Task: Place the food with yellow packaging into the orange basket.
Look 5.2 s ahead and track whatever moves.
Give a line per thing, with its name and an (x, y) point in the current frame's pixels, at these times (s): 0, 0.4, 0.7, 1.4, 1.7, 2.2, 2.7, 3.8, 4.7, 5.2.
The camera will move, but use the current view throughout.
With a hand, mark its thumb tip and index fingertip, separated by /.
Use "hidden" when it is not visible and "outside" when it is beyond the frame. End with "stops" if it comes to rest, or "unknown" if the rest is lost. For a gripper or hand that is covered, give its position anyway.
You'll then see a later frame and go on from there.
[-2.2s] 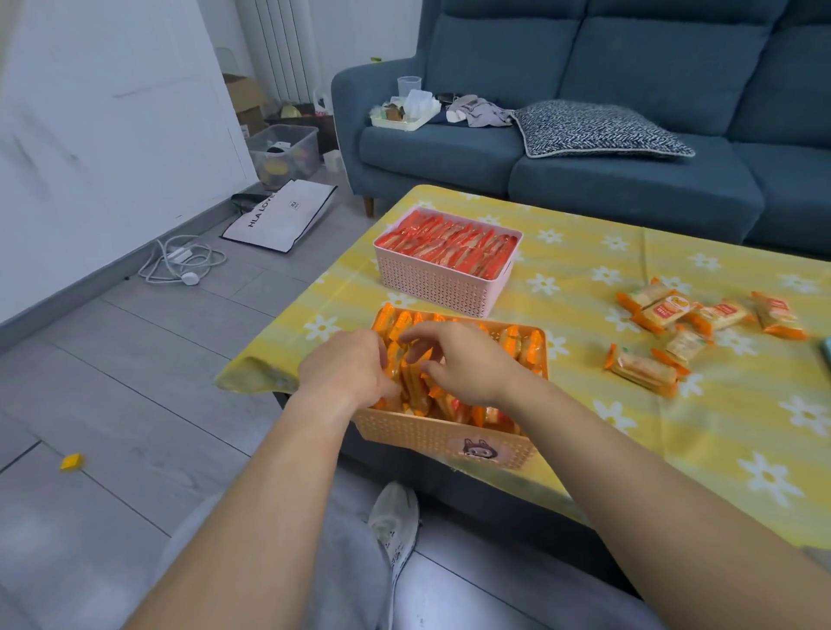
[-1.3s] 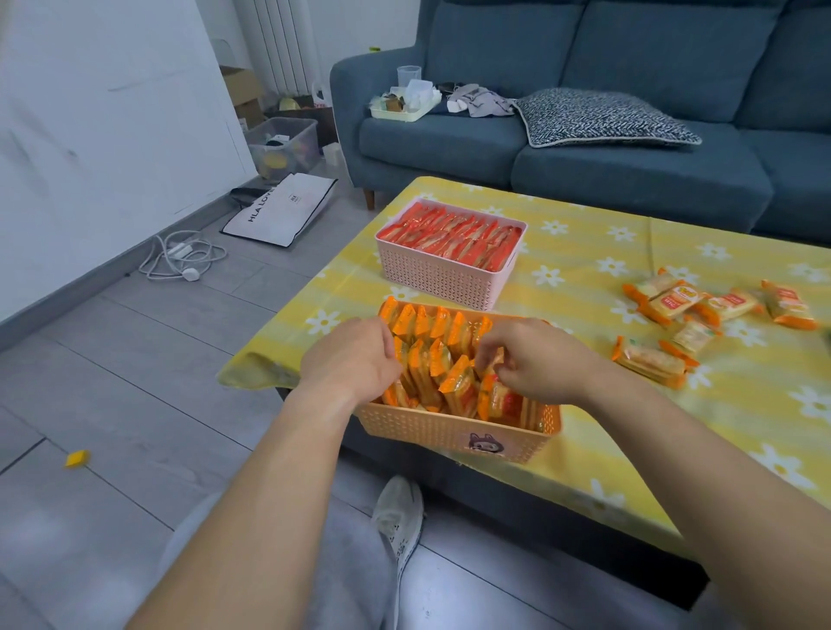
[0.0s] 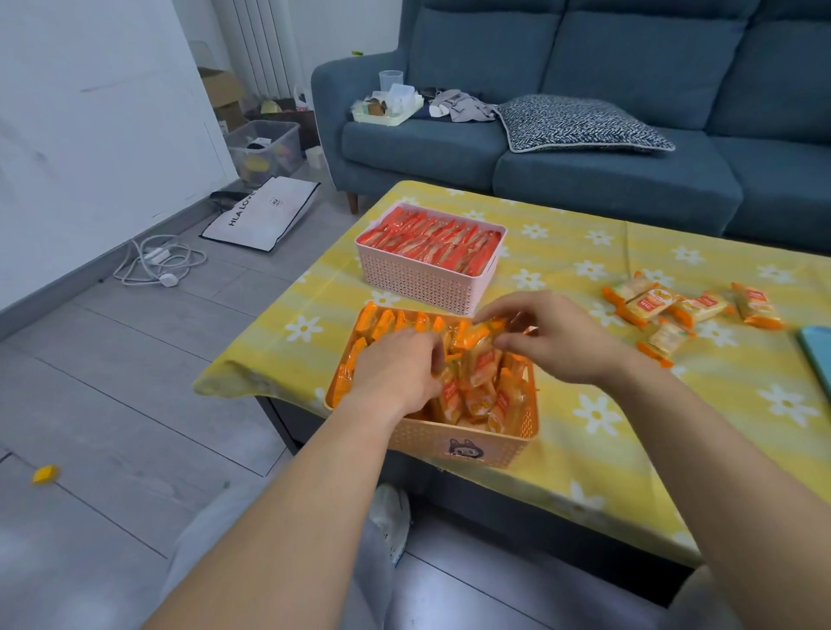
left hand: (442, 373)/(441, 362) (405, 327)/(413, 328) (394, 349)/(406, 350) (448, 384)/(447, 348) (436, 360)/(428, 347) (424, 330)/(416, 342) (431, 385)/(439, 366) (429, 394)/(459, 352) (437, 351)/(458, 356) (601, 340)/(617, 339)
right hand: (496, 338)/(475, 325) (438, 379)/(412, 366) (408, 391)/(393, 366) (504, 388)/(482, 373) (493, 399)/(473, 369) (457, 409)/(416, 403) (437, 406)/(440, 387) (500, 393)/(494, 395) (474, 403)/(435, 396) (653, 327)/(630, 316)

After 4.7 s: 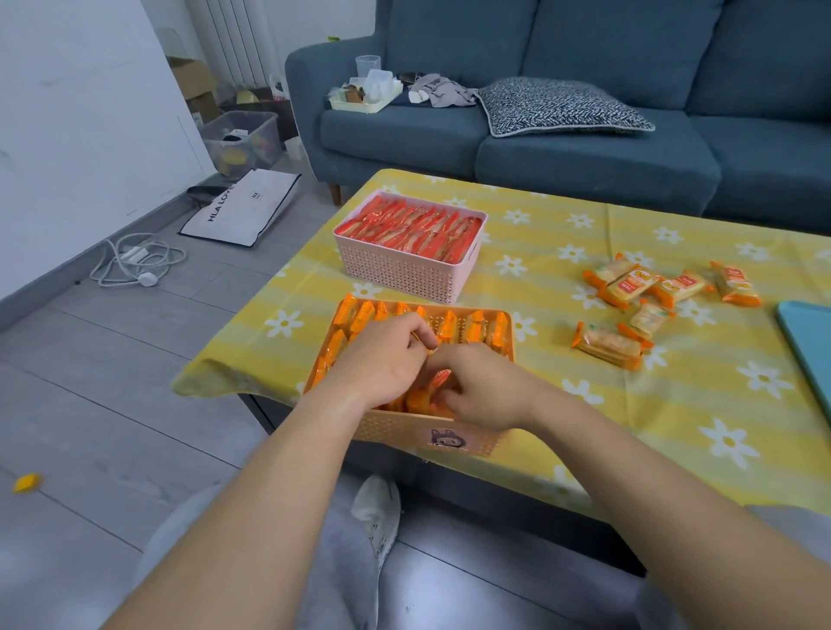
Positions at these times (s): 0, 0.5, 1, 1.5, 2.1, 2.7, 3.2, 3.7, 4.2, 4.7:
bunch of yellow snack packets: (647, 305) (647, 305) (640, 303) (651, 289) (652, 322) (507, 251) (456, 357) (458, 370) stops
yellow cracker packet with red logo: hidden hidden hidden hidden hidden hidden (453, 320) (395, 319) (468, 303) (469, 290)
left hand: (416, 341)/(437, 345) (579, 323)/(595, 321) (609, 344)/(600, 333) (646, 306)/(610, 273) (681, 301)/(660, 313) (515, 241)/(501, 230) (458, 369)/(413, 304) (402, 300)/(382, 276) (418, 343)/(413, 329) (409, 355)/(414, 345)
right hand: (454, 391)/(415, 387) (632, 309)/(608, 298) (658, 326)/(655, 307) (683, 272)/(699, 267) (671, 287)/(659, 303) (515, 247)/(505, 242) (479, 330)/(503, 295) (434, 326)/(429, 274) (454, 318)/(464, 277) (459, 296)/(475, 256)

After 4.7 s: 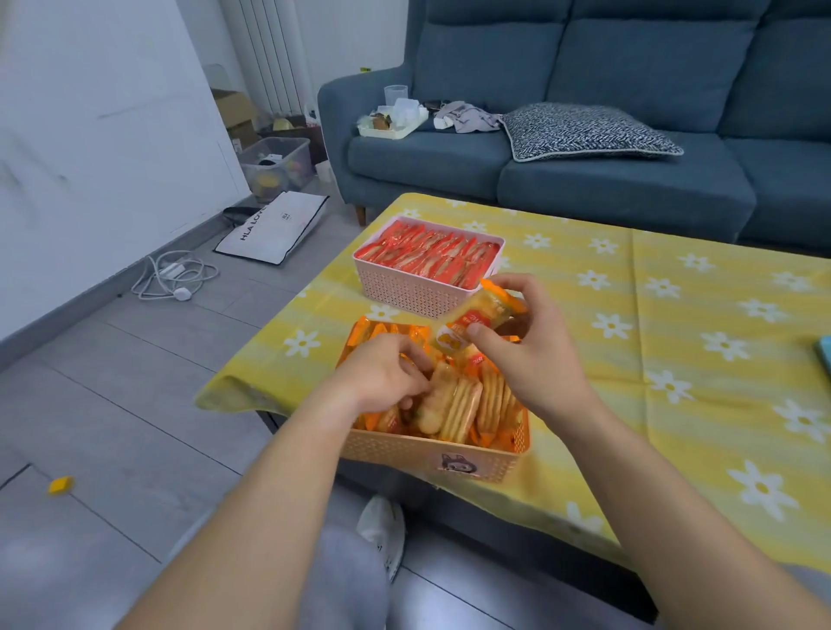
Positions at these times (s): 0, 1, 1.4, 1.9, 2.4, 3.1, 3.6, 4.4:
yellow cracker packet with green mark: hidden (437, 417) (444, 409) (436, 396) (396, 335) (426, 365) (419, 343) (419, 373)
left hand: (419, 381)/(424, 371) (415, 378)/(413, 346) (415, 405)/(411, 373) (456, 386)/(439, 348) (389, 312)/(401, 294) (453, 359)/(438, 319) (437, 324)/(414, 297) (431, 351)/(415, 343)
right hand: (468, 325)/(485, 286) (439, 397)/(415, 386) (467, 393)/(424, 390) (455, 378)/(446, 341) (466, 383)/(468, 379) (430, 330)/(422, 323) (466, 409)/(446, 409) (464, 423)/(454, 414)

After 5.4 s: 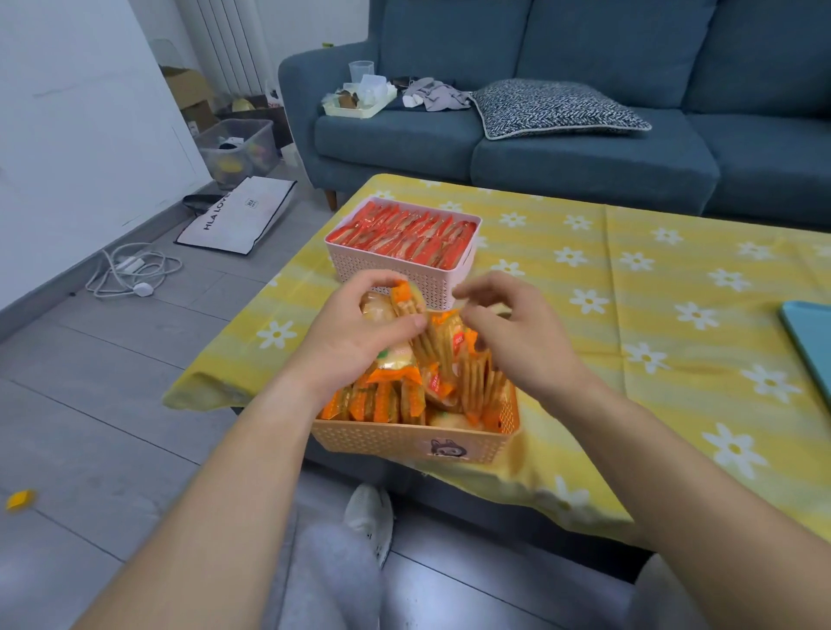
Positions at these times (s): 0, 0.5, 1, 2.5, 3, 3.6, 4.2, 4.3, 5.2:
yellow cracker packet with green mark: (387, 338) (398, 364) (392, 345) hidden hidden hidden hidden hidden hidden
yellow cracker packet: (418, 327) (461, 355) (447, 382) hidden hidden hidden hidden hidden hidden
left hand: (427, 318)/(410, 278) (422, 355)/(436, 329) (386, 347)/(405, 319) (470, 382)/(453, 325) (454, 399)/(466, 319) (455, 391)/(467, 366) (451, 399)/(465, 378) (448, 395)/(464, 376) (468, 414)/(470, 363)
right hand: (468, 311)/(453, 292) (471, 340)/(460, 308) (440, 396)/(436, 374) (428, 351)/(436, 348) (470, 364)/(443, 351) (492, 403)/(483, 418) (489, 407)/(483, 415) (487, 406)/(480, 411) (473, 377)/(470, 381)

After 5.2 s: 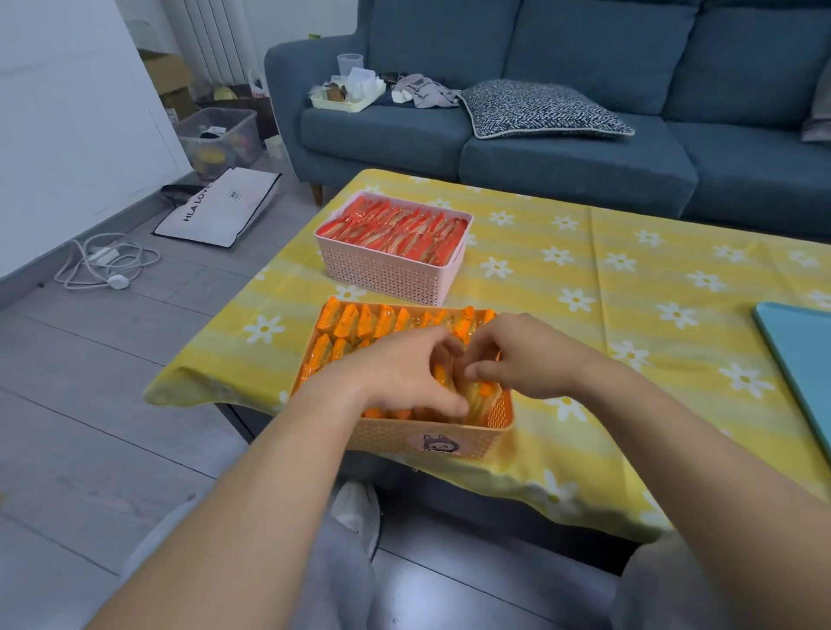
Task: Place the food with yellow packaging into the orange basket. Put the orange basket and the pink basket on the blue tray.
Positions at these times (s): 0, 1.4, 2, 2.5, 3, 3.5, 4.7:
orange basket: (405, 392) (405, 392) (405, 392) (405, 392) (468, 361) (758, 323) outside
left hand: (462, 409)/(464, 359) (451, 361)/(444, 334) (452, 348)/(441, 333) (385, 298)/(364, 280) (396, 321)/(400, 343) (742, 290)/(743, 292) (600, 319)/(582, 302)
right hand: (467, 372)/(464, 377) (474, 379)/(470, 341) (481, 357)/(464, 342) (501, 340)/(511, 322) (573, 348)/(560, 360) outside (786, 312)/(797, 292)

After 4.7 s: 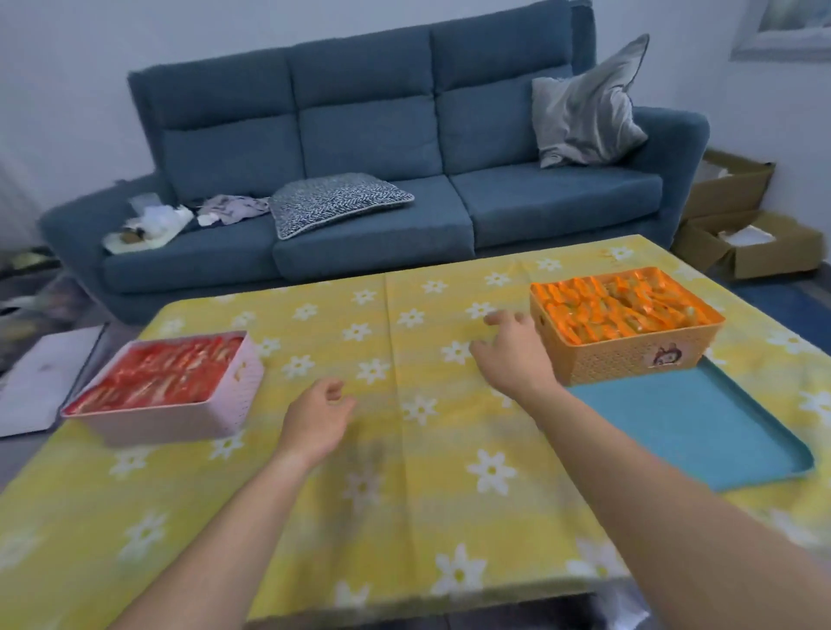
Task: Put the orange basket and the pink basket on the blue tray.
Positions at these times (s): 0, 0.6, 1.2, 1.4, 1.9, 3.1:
pink basket of red packets: (169, 387) (165, 392) (226, 398) (301, 383) (619, 387) (671, 395)
left hand: (354, 399)/(343, 386) (68, 410)/(27, 417) (129, 395)/(116, 406) (208, 388)/(195, 398) (539, 396)/(523, 380) (525, 409)/(507, 396)
right hand: (478, 342)/(489, 319) (208, 388)/(232, 382) (277, 362)/(279, 387) (364, 342)/(364, 372) (762, 341)/(737, 353) (597, 410)/(630, 389)

